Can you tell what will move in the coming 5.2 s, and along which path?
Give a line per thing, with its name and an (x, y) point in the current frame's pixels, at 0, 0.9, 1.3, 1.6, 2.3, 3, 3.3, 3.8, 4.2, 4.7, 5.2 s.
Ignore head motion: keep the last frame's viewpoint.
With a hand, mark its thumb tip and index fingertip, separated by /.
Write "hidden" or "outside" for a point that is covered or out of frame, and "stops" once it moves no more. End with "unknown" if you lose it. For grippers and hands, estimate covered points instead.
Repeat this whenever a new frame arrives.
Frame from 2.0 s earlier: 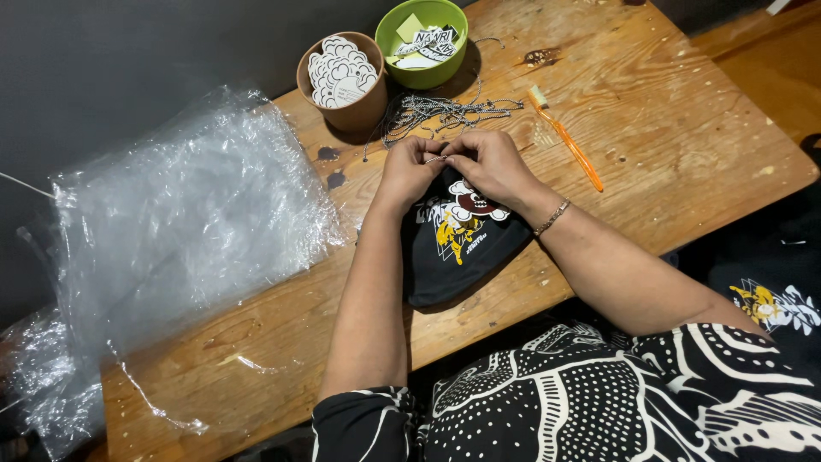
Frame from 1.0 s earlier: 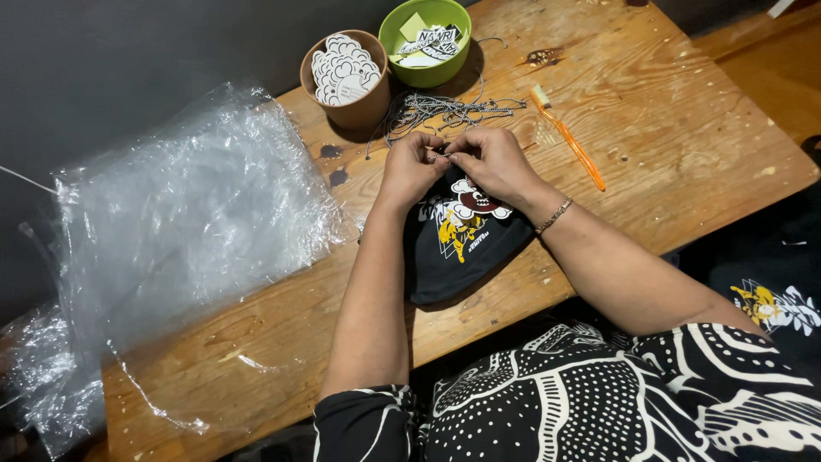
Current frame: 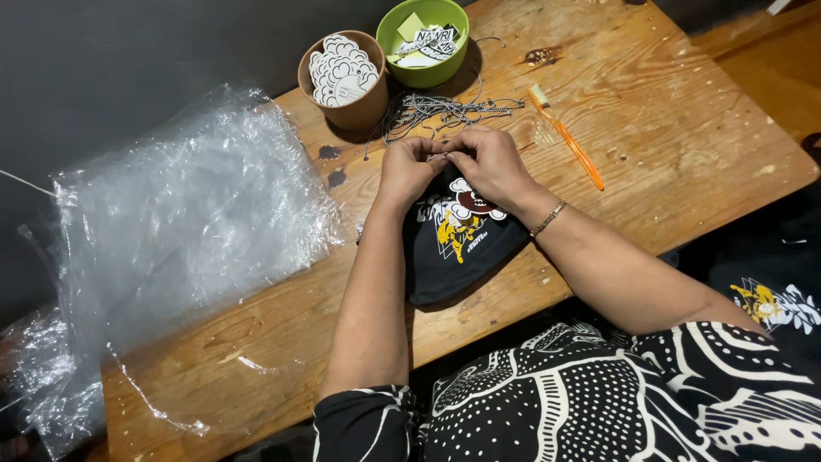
left hand: (449, 163)/(451, 149) (461, 142)/(459, 122) (453, 137)/(447, 120) (460, 142)/(461, 129) (451, 138)/(459, 138) (453, 145)/(457, 143) (456, 145)/(461, 150) (453, 149)/(452, 142) (443, 142)/(439, 135) (439, 140)/(438, 132) (430, 139)/(431, 134)
right hand: (450, 154)/(445, 149) (462, 135)/(456, 130) (449, 156)/(452, 156) (469, 134)/(463, 141) (470, 145)/(460, 142) (462, 148)/(455, 143) (461, 148)/(455, 143) (462, 153)/(455, 149) (464, 153)/(458, 150) (466, 150)/(460, 148) (458, 151)/(458, 150)

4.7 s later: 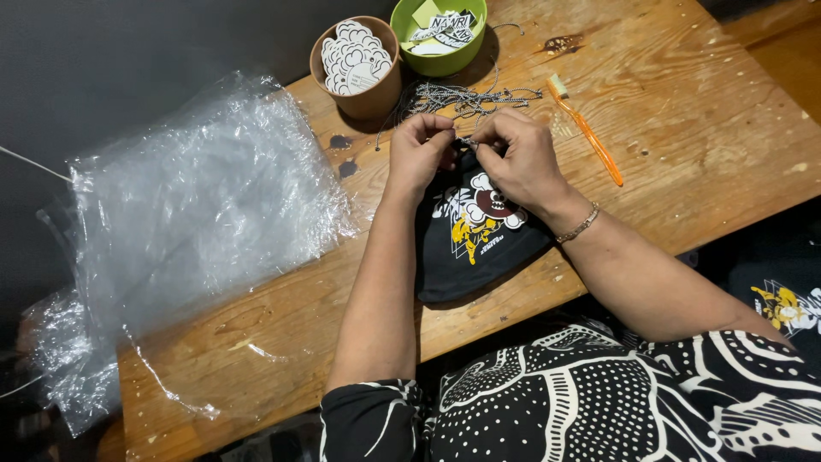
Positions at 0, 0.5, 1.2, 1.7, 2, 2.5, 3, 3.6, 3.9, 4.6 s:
left hand: (453, 132)/(451, 124) (443, 131)/(444, 125) (475, 129)/(469, 116) (475, 124)/(451, 95) (485, 132)/(479, 122) (480, 138)/(483, 130) (471, 147)/(480, 140) (473, 146)/(480, 142) (472, 149)/(478, 146) (471, 149)/(476, 150)
right hand: (480, 143)/(474, 141) (472, 144)/(472, 143) (481, 133)/(474, 134) (472, 148)/(475, 161) (484, 130)/(477, 141) (471, 149)/(467, 142) stops

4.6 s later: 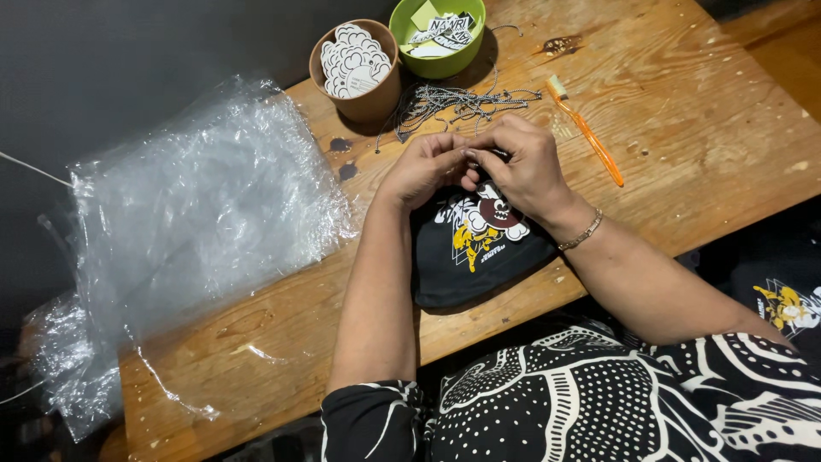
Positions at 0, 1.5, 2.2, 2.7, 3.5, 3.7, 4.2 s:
skull and crossbones hang tag with string: (499, 212) (499, 210) (504, 211) (513, 214) stops
left hand: (471, 151)/(476, 152) (463, 134)/(453, 118) (471, 166)/(466, 159) (463, 184)/(462, 170) (467, 171)/(461, 171) (465, 171)/(458, 171) (463, 176)/(454, 168)
right hand: (467, 150)/(468, 145) (472, 164)/(478, 135) (471, 179)/(484, 162) (481, 189)/(484, 160) (476, 177)/(475, 160) stops

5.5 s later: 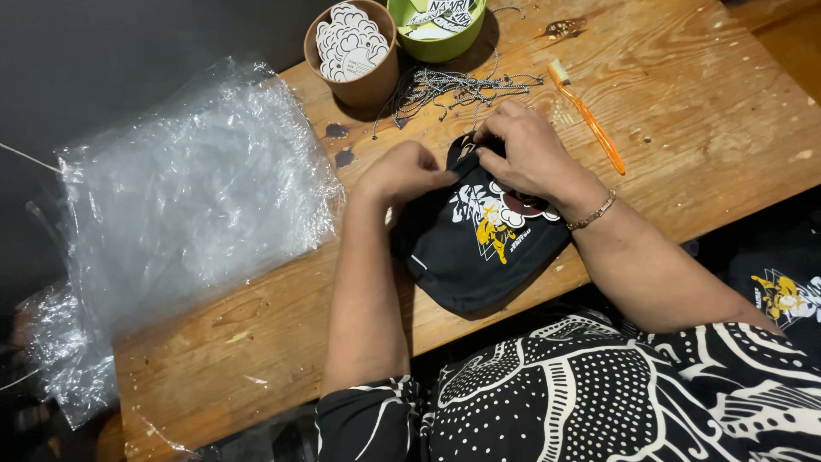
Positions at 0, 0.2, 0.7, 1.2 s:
black printed zip pouch: (482, 235) (485, 234) (485, 238) (472, 215)
skull and crossbones hang tag with string: (525, 203) (525, 202) (529, 205) (510, 195)
left hand: (454, 184)/(437, 187) (469, 159)/(450, 156) (459, 190)/(448, 183) (447, 147)/(440, 132)

